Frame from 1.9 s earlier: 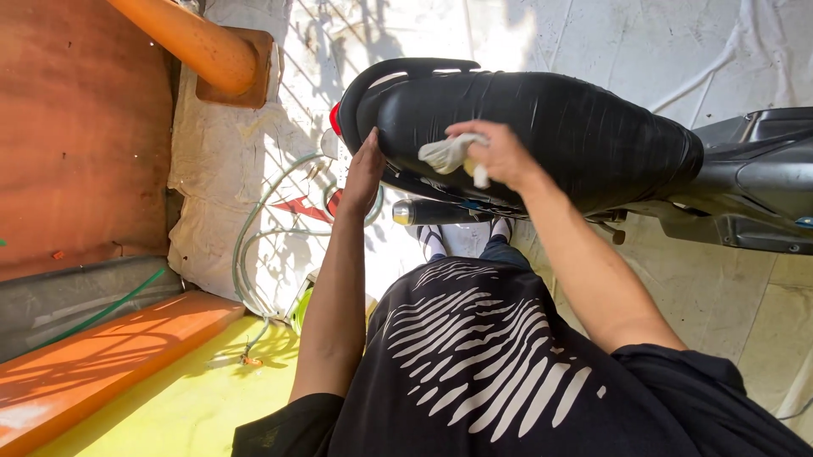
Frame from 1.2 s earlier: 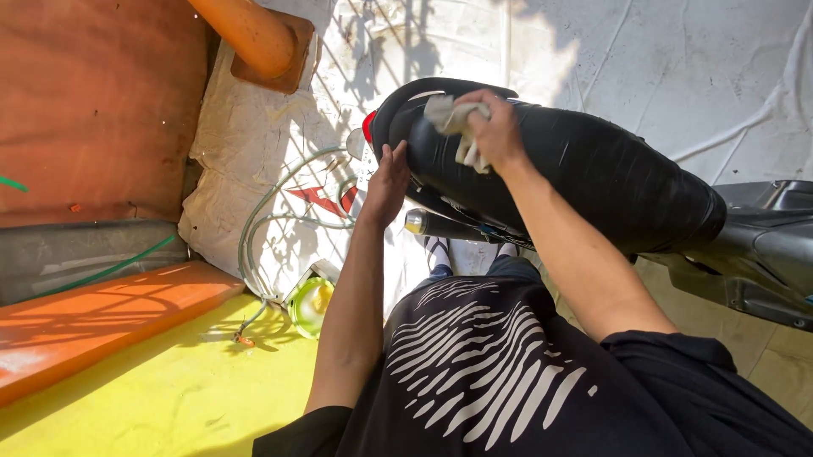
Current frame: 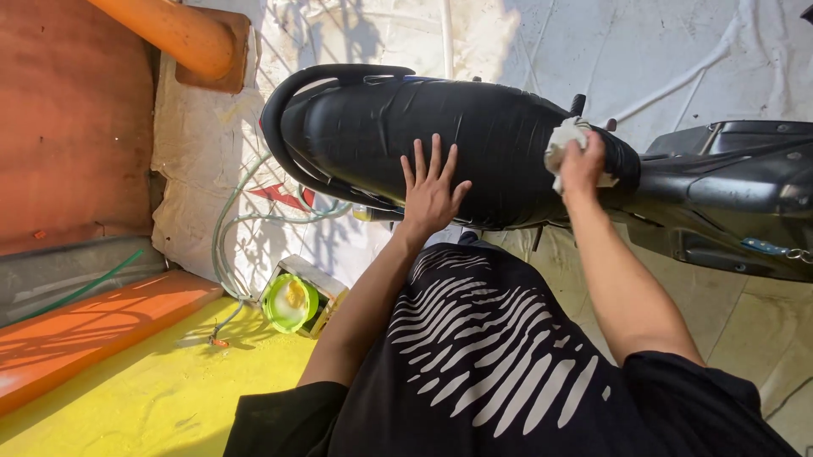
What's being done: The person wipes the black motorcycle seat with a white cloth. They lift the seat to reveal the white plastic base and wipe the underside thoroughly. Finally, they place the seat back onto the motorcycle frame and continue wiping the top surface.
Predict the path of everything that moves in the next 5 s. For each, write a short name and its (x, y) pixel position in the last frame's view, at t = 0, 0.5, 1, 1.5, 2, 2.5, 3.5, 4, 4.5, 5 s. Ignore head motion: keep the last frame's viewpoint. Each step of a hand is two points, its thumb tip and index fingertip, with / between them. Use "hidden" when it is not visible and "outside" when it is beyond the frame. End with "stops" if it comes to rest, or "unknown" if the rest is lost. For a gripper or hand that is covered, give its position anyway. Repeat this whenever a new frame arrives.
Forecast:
white cloth: (568, 145) (454, 122) (435, 128) (408, 175) (310, 99) (506, 206) (381, 108) (473, 97) (633, 200) (461, 169)
left hand: (470, 184)/(454, 147) (332, 173)/(320, 160) (312, 229)/(309, 218) (343, 195)/(341, 184) (277, 188)/(269, 176) (289, 171)/(283, 155) (347, 120)/(350, 102) (430, 129)/(421, 111) (487, 153)/(477, 116) (399, 110)/(374, 83)
right hand: (565, 147)/(574, 134) (463, 86)/(444, 84) (425, 168)/(421, 170) (394, 193)/(391, 184) (326, 111)/(309, 89) (499, 226)/(496, 227) (389, 127)/(369, 124) (479, 90)/(465, 82) (644, 198)/(657, 177) (467, 195)/(445, 183)

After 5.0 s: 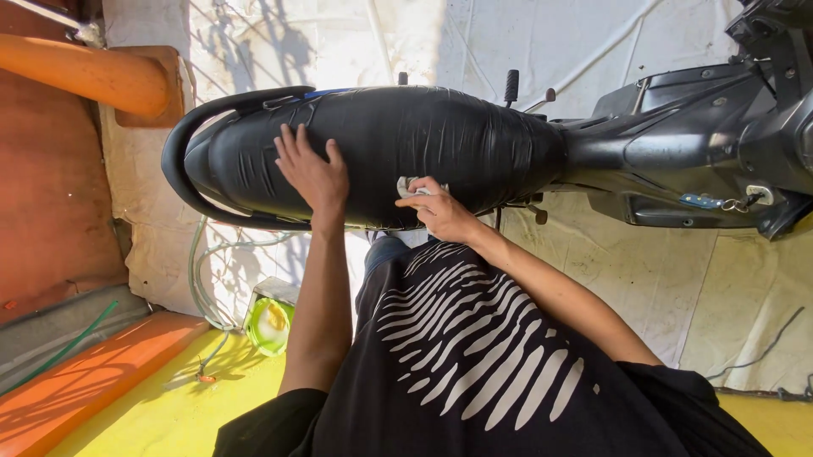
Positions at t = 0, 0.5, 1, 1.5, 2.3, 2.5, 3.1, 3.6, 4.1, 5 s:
white cloth: (410, 188) (437, 183) (533, 162) (744, 270) (714, 299) (739, 305) (596, 236) outside outside outside
black motorcycle seat with white base: (381, 155) (385, 165) (466, 161) outside outside outside outside stops
left hand: (334, 144)/(302, 125) (248, 173)/(230, 179) (335, 125)/(342, 95) outside (735, 211)/(751, 184) (720, 215)/(751, 193) (608, 212)/(606, 195) outside outside outside
right hand: (422, 212)/(398, 205) (440, 165)/(428, 149) (513, 168)/(528, 135) (739, 240)/outside (739, 258)/outside (761, 279)/outside (597, 244)/(648, 207) outside outside outside

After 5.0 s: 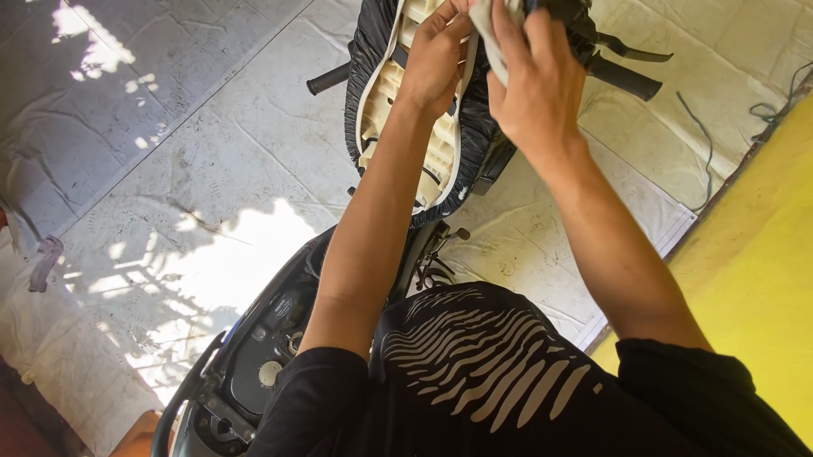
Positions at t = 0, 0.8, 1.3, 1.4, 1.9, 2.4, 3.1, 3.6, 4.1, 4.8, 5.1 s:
white cloth: (493, 28) (505, 154) (491, 167) (468, 172) (432, 226) (424, 61) (388, 142) (401, 76) (356, 193) (373, 205) (378, 183)
black motorcycle seat with white base: (426, 76) (426, 76) (426, 76) (426, 76) (426, 76) (426, 76) (508, 86) (501, 97) stops
left hand: (471, 15)/(483, 15) (398, 160)/(393, 154) (398, 207)/(386, 201) (397, 214)/(384, 209) (435, 217)/(415, 224) (437, 82)/(402, 54) (391, 149)/(374, 140) (402, 96)/(386, 77) (352, 189)/(346, 186) (355, 193)/(369, 197) (352, 183)/(343, 168)
right hand: (500, 56)/(492, 9) (508, 168)/(502, 138) (479, 183)/(488, 152) (467, 201)/(471, 170) (444, 242)/(430, 213) (603, 117)/(661, 67) (581, 115)/(647, 39) (549, 152)/(570, 106) (408, 215)/(394, 183) (389, 217)/(400, 187) (414, 190)/(413, 195)

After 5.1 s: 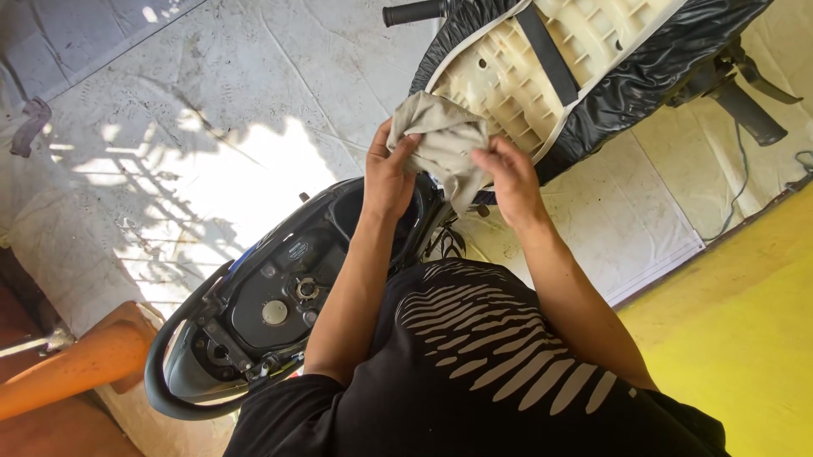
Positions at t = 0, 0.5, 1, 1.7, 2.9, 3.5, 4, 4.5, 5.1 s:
white cloth: (442, 140) (441, 152) (463, 88) (462, 146) (445, 143) (460, 146) (471, 175) (482, 98) (486, 83)
left hand: (415, 136)/(408, 118) (373, 145)/(400, 134) (472, 117)/(465, 85) (464, 161)/(468, 147) (435, 147)/(434, 150) (451, 128)/(456, 134) (481, 149)/(469, 159) (509, 107)/(502, 125) (524, 77)/(510, 121)
right hand: (479, 153)/(475, 157) (498, 150)/(506, 122) (518, 164)/(522, 131) (506, 183)/(511, 150) (514, 177)/(515, 150) (516, 170)/(514, 144) (524, 169)/(519, 142) (520, 171)/(521, 146) (492, 188)/(490, 172)

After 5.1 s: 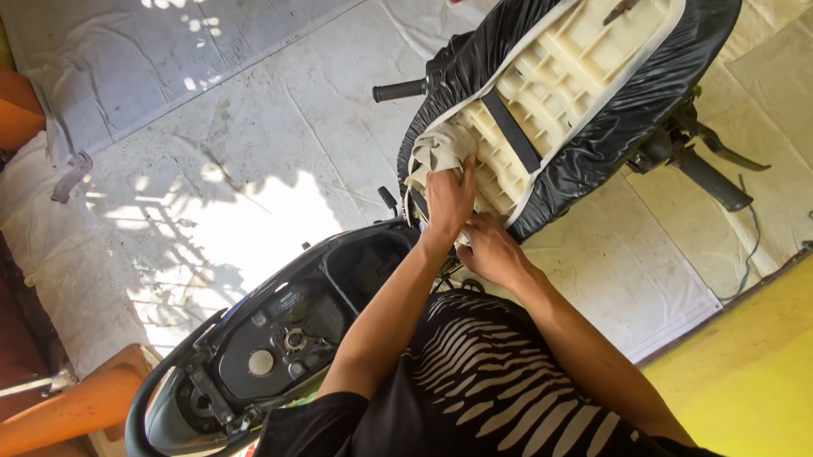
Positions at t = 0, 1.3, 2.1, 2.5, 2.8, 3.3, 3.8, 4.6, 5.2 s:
white cloth: (440, 150) (429, 137) (436, 126) (439, 127) (440, 132) (449, 129) (349, 181) (427, 215) (406, 131)
left hand: (472, 146)/(463, 183) (433, 168)/(431, 157) (466, 141)/(454, 125) (474, 133)/(465, 124) (475, 135)/(458, 124) (479, 138)/(468, 122) (340, 167)/(345, 163) (421, 185)/(422, 195) (441, 127)/(446, 150)
right hand: (458, 241)/(457, 225) (452, 248)/(452, 225) (454, 254)/(454, 229) (453, 262)/(452, 235) (452, 273)/(448, 244) (448, 257)/(441, 226) (462, 247)/(449, 222) (455, 227)/(448, 208) (453, 215)/(450, 201)

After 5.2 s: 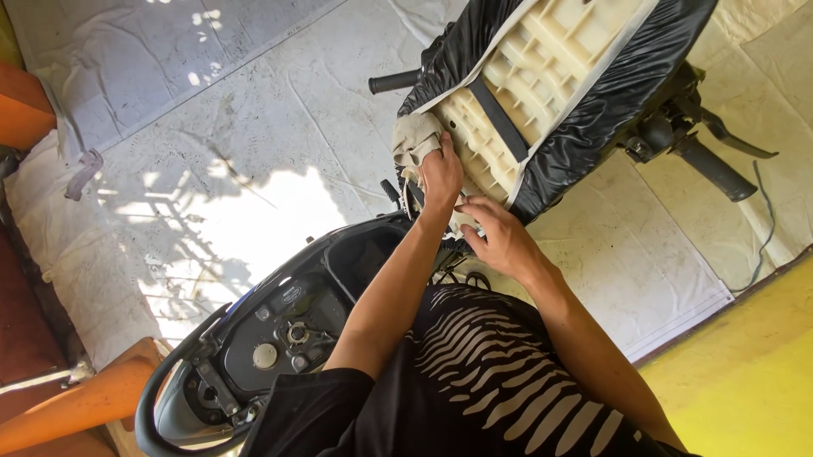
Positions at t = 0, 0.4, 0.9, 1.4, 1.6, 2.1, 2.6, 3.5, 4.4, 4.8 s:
white cloth: (417, 140) (422, 140) (425, 140) (430, 144) (441, 162) (454, 200) (371, 151) (430, 186) (465, 161) (451, 166)
left hand: (452, 136)/(456, 158) (449, 138)/(452, 148) (449, 147)/(440, 139) (454, 162)/(446, 152) (467, 176)/(467, 183) (481, 219)/(479, 223) (414, 154)/(408, 161) (463, 185)/(454, 208) (483, 191)/(469, 179) (477, 197)/(474, 182)
right hand: (463, 226)/(460, 210) (465, 229)/(462, 214) (465, 227)/(459, 210) (473, 219)/(463, 205) (476, 210)/(468, 201) (485, 203)/(475, 197) (490, 213)/(480, 206) (499, 206)/(485, 201) (495, 210)/(484, 195) (500, 208)/(491, 199)

